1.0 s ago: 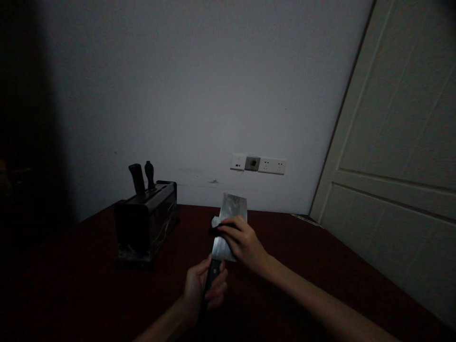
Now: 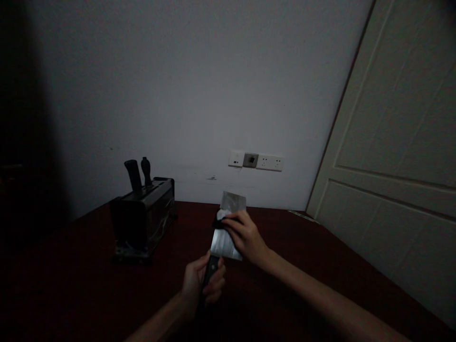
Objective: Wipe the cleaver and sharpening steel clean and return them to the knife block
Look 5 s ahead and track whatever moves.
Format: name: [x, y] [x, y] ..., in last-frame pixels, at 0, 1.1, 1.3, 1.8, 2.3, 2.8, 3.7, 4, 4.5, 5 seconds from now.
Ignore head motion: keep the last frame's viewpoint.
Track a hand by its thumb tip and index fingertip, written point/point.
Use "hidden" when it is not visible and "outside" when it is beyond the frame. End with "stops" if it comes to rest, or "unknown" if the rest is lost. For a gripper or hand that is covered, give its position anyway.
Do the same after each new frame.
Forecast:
steel cleaver with black handle: [224, 240] [224, 235] [227, 241] [228, 241] [227, 241] [225, 238] [231, 248] [232, 246] [227, 238] [225, 238]
black and white wiping cloth: [224, 219] [219, 245] [240, 204] [243, 206] [246, 205] [240, 224] [231, 207] [233, 199] [227, 218] [223, 221]
right hand: [229, 228]/[221, 221] [228, 252]/[216, 245] [243, 215]/[236, 210] [248, 215]/[241, 209] [251, 214]/[244, 208] [249, 232]/[240, 225] [236, 216]/[228, 212] [237, 206]/[231, 202] [235, 226]/[226, 221] [229, 231]/[219, 227]

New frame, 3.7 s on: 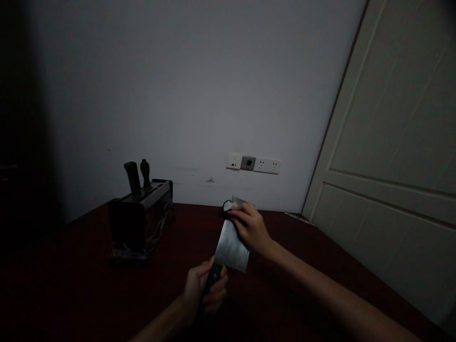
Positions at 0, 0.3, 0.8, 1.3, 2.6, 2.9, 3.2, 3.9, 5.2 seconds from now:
steel cleaver with black handle: [229, 250] [229, 248] [224, 240] [223, 240] [218, 235] [217, 235] [223, 241] stops
black and white wiping cloth: [229, 210] [231, 202] [225, 220] [221, 224] [218, 239] [226, 229] [234, 209] [230, 196] [234, 216]
left hand: [217, 258]/[222, 277] [216, 257]/[221, 275] [211, 251]/[216, 269] [211, 251]/[216, 265] [208, 247]/[211, 261] [208, 246]/[212, 260] [212, 251]/[217, 266] [215, 255]/[219, 271] [213, 252]/[215, 267]
right hand: [233, 218]/[226, 214] [234, 209]/[229, 205] [233, 228]/[224, 224] [227, 234]/[217, 229] [225, 246]/[216, 241] [233, 238]/[224, 233] [239, 218]/[232, 213] [234, 199]/[228, 195] [239, 225]/[231, 220]

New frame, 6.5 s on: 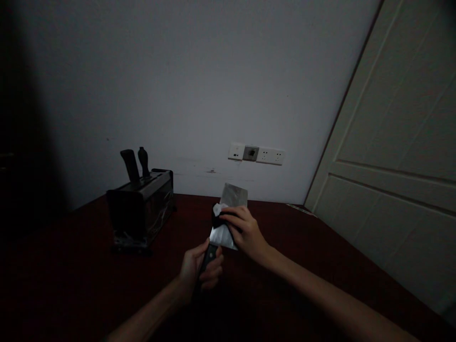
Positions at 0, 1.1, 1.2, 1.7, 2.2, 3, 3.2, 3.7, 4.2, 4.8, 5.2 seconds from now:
steel cleaver with black handle: [224, 229] [227, 236] [228, 238] [226, 234] [226, 232] [229, 236] [227, 233] [230, 235] [225, 232] [224, 232] [216, 220]
black and white wiping cloth: [221, 215] [233, 196] [239, 189] [226, 194] [212, 230] [252, 192] [251, 197] [261, 196] [241, 233] [231, 248] [256, 240]
left hand: [212, 241]/[217, 257] [216, 243]/[219, 261] [216, 244]/[221, 262] [213, 242]/[217, 258] [214, 243]/[219, 259] [216, 246]/[221, 263] [214, 245]/[218, 261] [216, 246]/[220, 266] [213, 244]/[217, 261] [213, 243]/[216, 260] [206, 233]/[211, 245]
right hand: [229, 223]/[218, 218] [238, 200]/[229, 195] [244, 191]/[235, 187] [238, 194]/[226, 190] [224, 236]/[210, 231] [257, 193]/[247, 190] [257, 202]/[247, 197] [272, 201]/[259, 191] [258, 240]/[237, 230] [242, 256]/[224, 249] [263, 251]/[247, 240]

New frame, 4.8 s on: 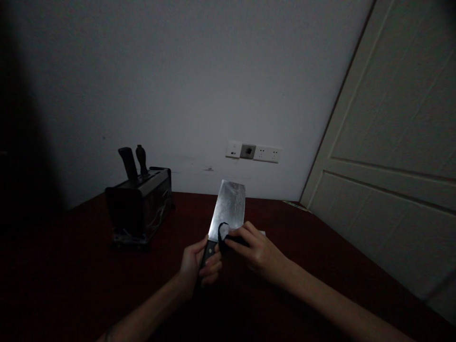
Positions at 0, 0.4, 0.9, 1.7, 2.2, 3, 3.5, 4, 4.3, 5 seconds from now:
steel cleaver with black handle: [222, 226] [214, 215] [208, 209] [209, 197] [217, 193] [224, 197] [236, 199] [242, 212] [242, 214] [234, 225]
black and white wiping cloth: [229, 236] [252, 231] [232, 251] [250, 262] [250, 262] [250, 262] [235, 247] [227, 240] [224, 237] [254, 213]
left hand: [211, 236]/[215, 252] [205, 227]/[210, 238] [200, 221]/[207, 231] [209, 212]/[214, 217] [218, 211]/[221, 211] [226, 217]/[234, 217] [226, 228]/[232, 228] [231, 256]/[235, 248] [212, 238]/[214, 234] [235, 218]/[241, 209]
right hand: [240, 247]/[222, 242] [260, 243]/[244, 234] [234, 255]/[226, 248] [232, 230]/[230, 240] [219, 217]/[213, 224] [229, 217]/[220, 229] [245, 213]/[239, 230] [252, 223]/[249, 239] [252, 227]/[251, 244] [243, 235]/[242, 254]

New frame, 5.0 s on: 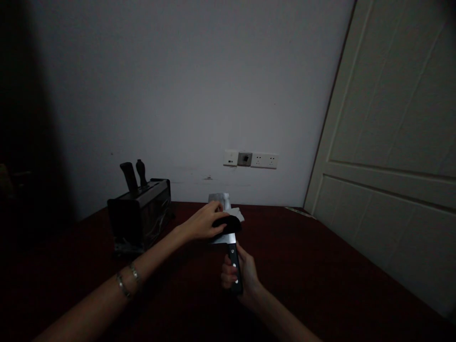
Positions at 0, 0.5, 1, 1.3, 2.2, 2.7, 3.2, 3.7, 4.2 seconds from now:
steel cleaver with black handle: [225, 233] [225, 234] [223, 232] [227, 228] [232, 223] [232, 222] [228, 223] [228, 224] [227, 228]
black and white wiping cloth: [230, 219] [231, 225] [229, 214] [236, 218] [236, 218] [235, 222] [227, 207] [231, 207] [225, 187]
left hand: [224, 226]/[232, 217] [228, 231]/[238, 224] [225, 227]/[240, 215] [222, 228]/[245, 216] [219, 225]/[241, 214] [234, 234]/[242, 220] [222, 212]/[238, 204] [226, 209]/[240, 204] [220, 186]/[233, 182]
right hand: [235, 243]/[231, 262] [236, 245]/[232, 263] [236, 243]/[233, 265] [240, 239]/[236, 263] [243, 234]/[241, 257] [244, 233]/[241, 257] [241, 233]/[239, 258] [242, 233]/[239, 261] [240, 236]/[239, 265]

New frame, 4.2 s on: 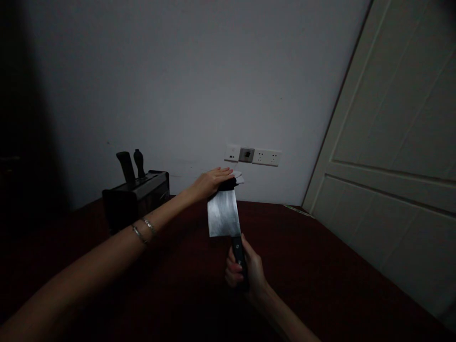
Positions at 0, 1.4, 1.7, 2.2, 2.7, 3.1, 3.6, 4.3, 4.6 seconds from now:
steel cleaver with black handle: [227, 223] [232, 216] [238, 213] [235, 217] [235, 217] [231, 219] [226, 223] [229, 220] [223, 225]
black and white wiping cloth: [229, 181] [225, 203] [235, 225] [242, 217] [246, 222] [234, 201] [228, 198] [239, 209] [231, 195]
left hand: [220, 180]/[235, 177] [218, 208]/[232, 201] [229, 227]/[245, 221] [230, 213]/[246, 208] [237, 219]/[251, 212] [228, 205]/[243, 198] [222, 203]/[237, 196] [233, 208]/[246, 203] [223, 197]/[238, 192]
right hand: [240, 233]/[238, 262] [246, 230]/[243, 255] [250, 227]/[248, 253] [246, 230]/[245, 256] [246, 231]/[243, 256] [243, 233]/[241, 260] [241, 234]/[238, 264] [243, 233]/[240, 262] [239, 237]/[236, 270]

